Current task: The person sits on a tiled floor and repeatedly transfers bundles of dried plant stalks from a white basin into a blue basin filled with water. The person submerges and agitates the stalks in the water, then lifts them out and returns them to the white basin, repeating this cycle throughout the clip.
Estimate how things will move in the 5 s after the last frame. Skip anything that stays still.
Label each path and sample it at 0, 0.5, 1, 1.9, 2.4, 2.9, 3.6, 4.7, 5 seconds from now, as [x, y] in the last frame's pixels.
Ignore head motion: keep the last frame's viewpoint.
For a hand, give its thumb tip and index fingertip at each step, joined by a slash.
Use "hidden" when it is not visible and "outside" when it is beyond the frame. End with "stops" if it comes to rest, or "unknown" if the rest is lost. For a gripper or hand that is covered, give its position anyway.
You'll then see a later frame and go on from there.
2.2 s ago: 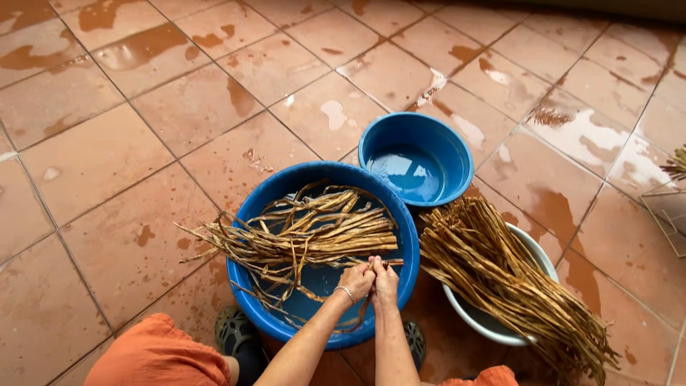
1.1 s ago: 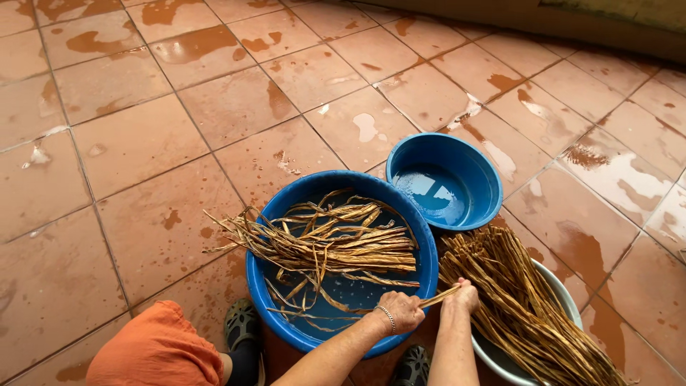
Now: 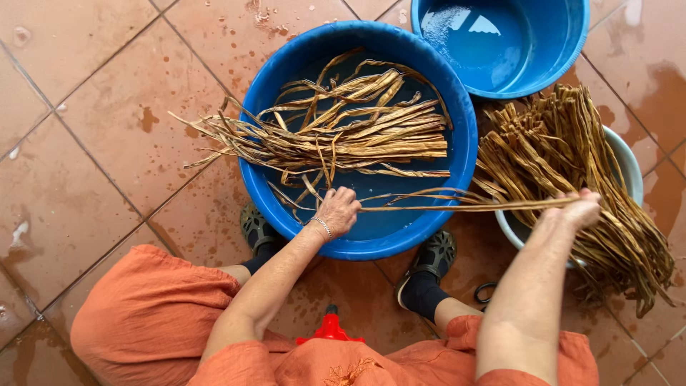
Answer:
small bunch of wet plant stalks: [456, 204] [371, 227] [372, 222] [446, 193] [418, 211] [370, 215] [368, 218] [397, 215] [385, 224]
left hand: [354, 214]/[358, 206] [306, 208]/[303, 206] [352, 201]/[362, 183] [433, 199]/[424, 199] [361, 214]/[357, 216] [327, 197]/[333, 188] [328, 203]/[339, 196] [407, 178]/[410, 180] [407, 183]/[408, 185]
right hand: [607, 195]/[591, 186] [419, 172]/[425, 185] [414, 172]/[409, 177] [488, 168]/[474, 174] [526, 192]/[518, 191] [420, 173]/[416, 180] [392, 180]/[396, 184] [416, 166]/[409, 163] [417, 169]/[405, 170]

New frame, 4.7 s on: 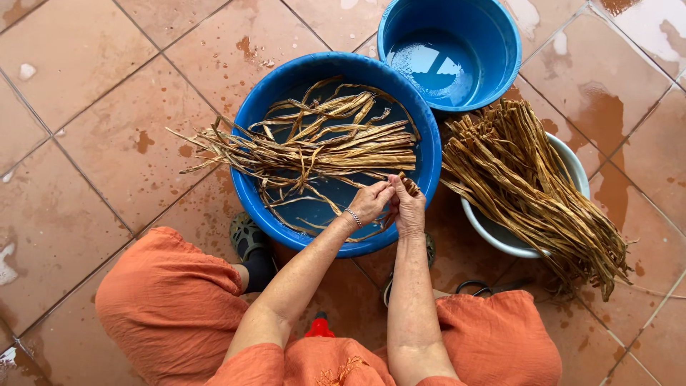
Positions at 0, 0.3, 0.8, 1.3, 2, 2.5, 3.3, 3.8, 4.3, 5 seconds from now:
small bunch of wet plant stalks: [384, 222] [374, 231] [406, 207] [420, 209] [357, 235] [378, 228] [415, 207] [417, 204] [385, 212] [376, 222]
left hand: [390, 188]/[393, 191] [390, 194]/[392, 197] [394, 224]/[391, 226] [324, 227]/[321, 226] [367, 189]/[365, 187] [395, 187]/[390, 190] [388, 228]/[383, 228] [333, 227]/[329, 228] [318, 205]/[319, 199] [351, 171]/[352, 168]
right hand: [397, 177]/[391, 176] [398, 179]/[388, 180] [477, 182]/[472, 181] [529, 189]/[525, 186] [380, 198]/[381, 199] [404, 177]/[395, 179] [501, 190]/[498, 187] [520, 190]/[525, 188] [434, 173]/[427, 174] [377, 178]/[380, 178]

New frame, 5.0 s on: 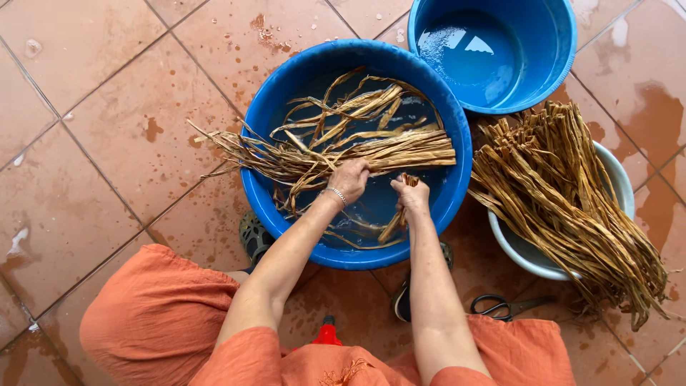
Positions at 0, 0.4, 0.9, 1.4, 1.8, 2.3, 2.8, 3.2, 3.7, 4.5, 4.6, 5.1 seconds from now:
small bunch of wet plant stalks: [390, 226] [392, 228] [393, 235] [430, 216] [428, 220] [408, 222] [351, 234] [391, 216] [403, 202] [432, 203] [436, 210] [432, 214]
left hand: [367, 171]/[367, 168] [391, 198]/[392, 192] [404, 195]/[405, 192] [420, 223]/[415, 220] [397, 236]/[393, 235] [334, 215]/[347, 201] [336, 159]/[334, 155] [371, 195]/[373, 194] [402, 198]/[405, 196] [429, 220]/[424, 222] [430, 227]/[426, 225] [410, 240]/[408, 237]
right hand: [394, 179]/[398, 178] [406, 185]/[404, 183] [411, 190]/[405, 189] [486, 186]/[475, 190] [533, 198]/[520, 201] [453, 176]/[445, 179] [359, 214]/[361, 202] [406, 172]/[400, 170] [406, 189]/[393, 182] [452, 173]/[452, 172] [472, 175]/[477, 175] [506, 171]/[501, 169]

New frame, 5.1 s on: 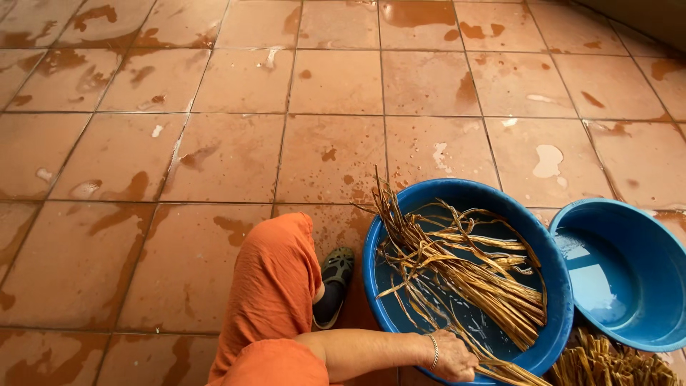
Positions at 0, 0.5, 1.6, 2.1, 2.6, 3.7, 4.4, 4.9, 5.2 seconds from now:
small bunch of wet plant stalks: [493, 366] outside [460, 353] [450, 340] [425, 328] [455, 342] [480, 362] [433, 344] [427, 333]
left hand: [468, 370]/[462, 369] [462, 376]/[456, 374] [436, 319]/[456, 311] [432, 323]/[414, 326] [411, 322]/[403, 312] [501, 338]/[490, 337] [427, 344]/[422, 340] [426, 319]/[432, 309] [399, 325]/[395, 315]
right hand: [584, 378]/[579, 373] outside [527, 352]/[516, 350] [527, 346]/[513, 347] [481, 338]/[475, 334] [518, 335]/[508, 328] outside [490, 333]/[488, 338] [484, 326]/[481, 331]

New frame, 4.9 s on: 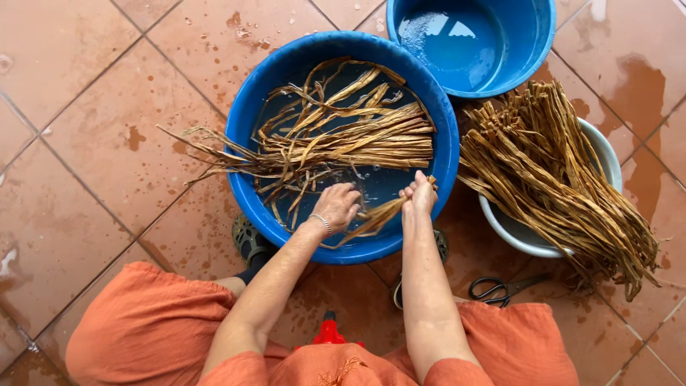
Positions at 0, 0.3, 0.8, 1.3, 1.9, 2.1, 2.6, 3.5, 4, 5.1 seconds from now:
small bunch of wet plant stalks: [381, 214] [373, 207] [381, 218] [389, 227] [422, 206] [418, 204] [428, 205] [365, 211] [381, 213] [427, 200]
left hand: [357, 207]/[358, 193] [344, 221]/[339, 214] [387, 181]/[388, 158] [418, 189]/[412, 193] [413, 219]/[407, 215] [400, 224]/[394, 222] [342, 223]/[337, 224] [329, 231]/[321, 228] [377, 178]/[377, 157] [396, 222]/[391, 221]
right hand: [420, 170]/[420, 176] [416, 162]/[415, 169] [403, 173]/[406, 172] [426, 173]/[414, 177] [475, 169]/[473, 172] [494, 170]/[493, 169] [540, 175]/[544, 179] [407, 165]/[405, 172] [417, 161]/[419, 164] [538, 165]/[528, 165]

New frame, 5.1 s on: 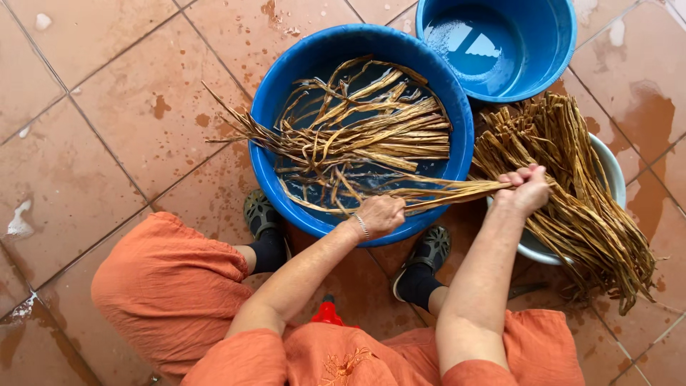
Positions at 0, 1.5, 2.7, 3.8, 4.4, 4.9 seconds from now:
small bunch of wet plant stalks: [434, 194] [403, 194] [439, 188] [435, 161] [382, 181] [411, 143]
left hand: [402, 212]/[398, 211] [415, 172]/[412, 170] [347, 207]/[345, 207] [349, 181]/[347, 175] [334, 208]/[327, 191] [443, 138]/[446, 118]
right hand: [541, 168]/[532, 167] [433, 156]/[429, 153] [564, 154]/[554, 165] [561, 115]/[550, 133] [430, 147]/[428, 147] [464, 96]/[465, 68]

